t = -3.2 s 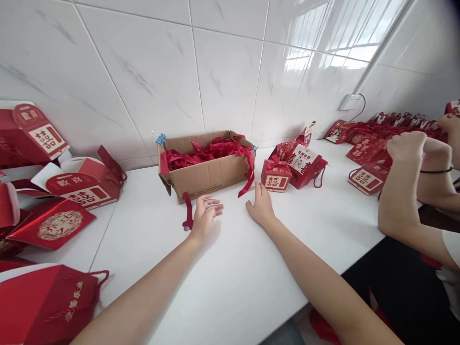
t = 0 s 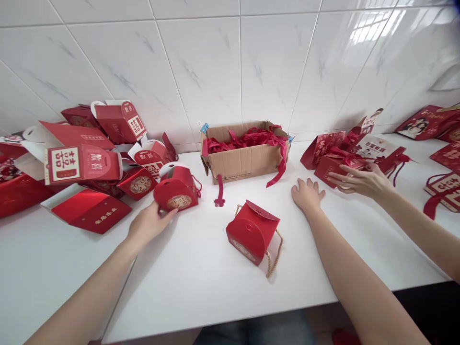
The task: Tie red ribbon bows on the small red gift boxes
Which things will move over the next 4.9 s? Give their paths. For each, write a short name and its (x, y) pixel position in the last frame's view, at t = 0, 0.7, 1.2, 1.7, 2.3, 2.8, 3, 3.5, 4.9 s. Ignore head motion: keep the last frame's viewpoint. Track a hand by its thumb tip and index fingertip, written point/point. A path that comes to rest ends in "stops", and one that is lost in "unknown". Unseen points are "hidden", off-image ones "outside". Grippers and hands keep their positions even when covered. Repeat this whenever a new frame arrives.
small red gift box with gold rope handles: (252, 232) (252, 232) (252, 232) (252, 232) (241, 212) (239, 218) (238, 218) (238, 220) (240, 224)
red gift box with gold emblem and red cord: (177, 190) (183, 176) stops
red satin ribbon: (282, 166) (282, 166) (319, 165) (392, 165) (298, 196) (286, 205) (279, 211) (274, 211) (272, 219)
left hand: (176, 209)/(166, 209) (188, 196)/(162, 181) (187, 196)/(164, 181) (216, 217)/(210, 192) (246, 210)/(234, 203) (235, 227)/(226, 201) (237, 226)/(234, 191) (229, 209)/(228, 211) (234, 205)/(238, 212)
right hand: (297, 186)/(297, 181) (282, 181)/(276, 173) unknown

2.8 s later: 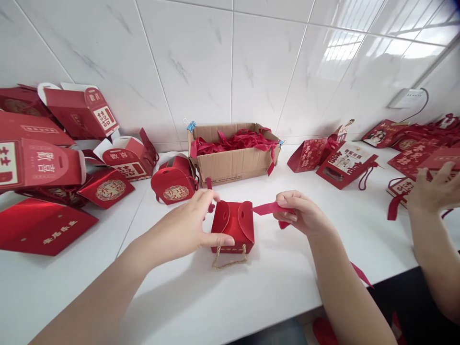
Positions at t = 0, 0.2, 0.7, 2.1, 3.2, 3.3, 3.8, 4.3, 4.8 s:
small red gift box with gold rope handles: (234, 227) (233, 227) (233, 229) (234, 233) (247, 242) (249, 242) (247, 242) (247, 244) (246, 247)
red satin ribbon: (280, 211) (273, 217) (268, 217) (266, 225) (274, 231) (273, 229) (272, 233) (271, 234) (276, 251)
left hand: (234, 240)/(220, 209) (235, 238)/(229, 198) (226, 219)/(224, 220) (231, 214)/(234, 221) (247, 226)/(233, 206) (255, 239)/(239, 214) (234, 214)/(230, 205) (234, 219)/(233, 207) (239, 218)/(228, 228)
right hand: (277, 203)/(288, 215) (268, 208)/(282, 220) (259, 212)/(271, 222) (250, 209)/(258, 217) (265, 217)/(260, 213) (267, 215)/(264, 204) (258, 214)/(255, 221) (251, 214)/(248, 223) (246, 224)/(240, 226)

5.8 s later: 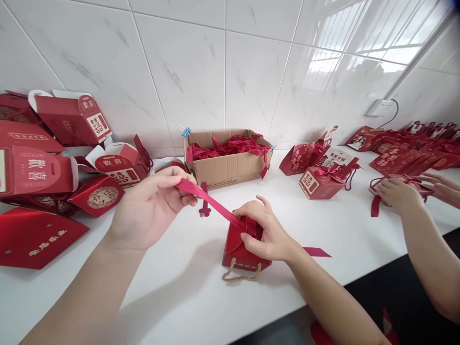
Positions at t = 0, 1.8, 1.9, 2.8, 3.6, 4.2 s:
small red gift box with gold rope handles: (243, 246) (245, 240) (245, 240) (254, 221) (261, 218) (255, 203)
red satin ribbon: (221, 210) (265, 211) (265, 208) (252, 160) (255, 148) (259, 167)
left hand: (182, 177)/(186, 188) (241, 198)/(249, 182) (248, 189)/(257, 175) (250, 155)/(264, 148) (259, 144)/(257, 137) (255, 186)/(259, 164)
right hand: (247, 237)/(235, 225) (282, 196)/(273, 197) (276, 188)/(272, 199) (257, 167)/(253, 182) (253, 161)/(259, 185) (265, 141)/(262, 157)

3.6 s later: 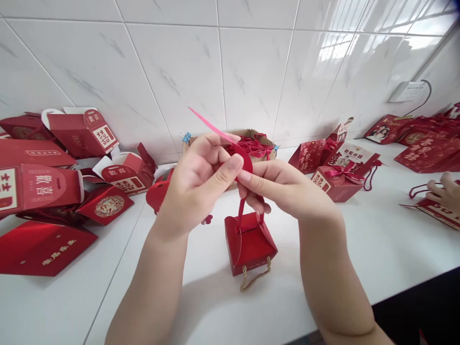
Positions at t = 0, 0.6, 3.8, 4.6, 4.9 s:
small red gift box with gold rope handles: (249, 243) (246, 221) (240, 229) stops
red satin ribbon: (240, 160) (250, 179) (239, 217) (243, 215) (243, 213)
left hand: (242, 156)/(244, 145) (246, 201)/(248, 175) (170, 188)/(161, 199) unknown
right hand: (237, 176)/(248, 202) (256, 149)/(252, 167) (307, 224)/(303, 240) (300, 219)/(301, 232) (309, 207)/(307, 223)

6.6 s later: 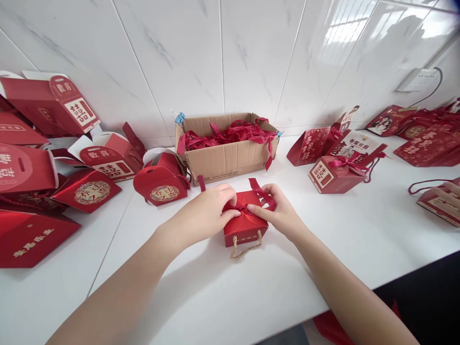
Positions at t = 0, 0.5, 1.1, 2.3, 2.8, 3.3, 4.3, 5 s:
red satin ribbon: (244, 209) (247, 206) (250, 207) (245, 200) (246, 202) (245, 206) (247, 206) (250, 196)
left hand: (237, 210)/(230, 215) (233, 208)/(225, 217) (233, 208)/(225, 216) (240, 212)/(235, 212) (237, 212)/(234, 209) (234, 204)/(225, 210) (238, 207)/(238, 206) (245, 209)/(240, 205)
right hand: (249, 206)/(261, 199) (261, 202)/(284, 204) (274, 186)/(282, 174) (253, 181)/(248, 194) (265, 194)/(279, 204) (255, 221)/(276, 217) (260, 204)/(280, 206) (259, 190)/(261, 205)

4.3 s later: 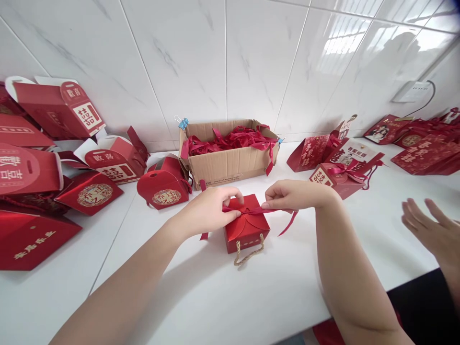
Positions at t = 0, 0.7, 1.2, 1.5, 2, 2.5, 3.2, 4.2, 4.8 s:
small red gift box with gold rope handles: (246, 223) (246, 225) (247, 228) (246, 228) (246, 228) (246, 228) (246, 228) (244, 238) (244, 238)
red satin ribbon: (249, 211) (252, 202) (251, 204) (249, 201) stops
left hand: (241, 213)/(240, 211) (247, 214)/(242, 211) (248, 216)/(244, 209) (253, 201)/(255, 197) (244, 187)/(242, 194) (237, 205)/(236, 204) (232, 207)/(227, 211) (250, 216)/(243, 208) (245, 209)/(243, 209)
right hand: (261, 209)/(281, 212) (262, 196)/(263, 211) (252, 199)/(245, 200) (246, 206)/(248, 204) (247, 200)/(242, 203) (248, 200)/(245, 203) (247, 203)/(243, 208) (243, 209)/(247, 226) (244, 208)/(246, 210)

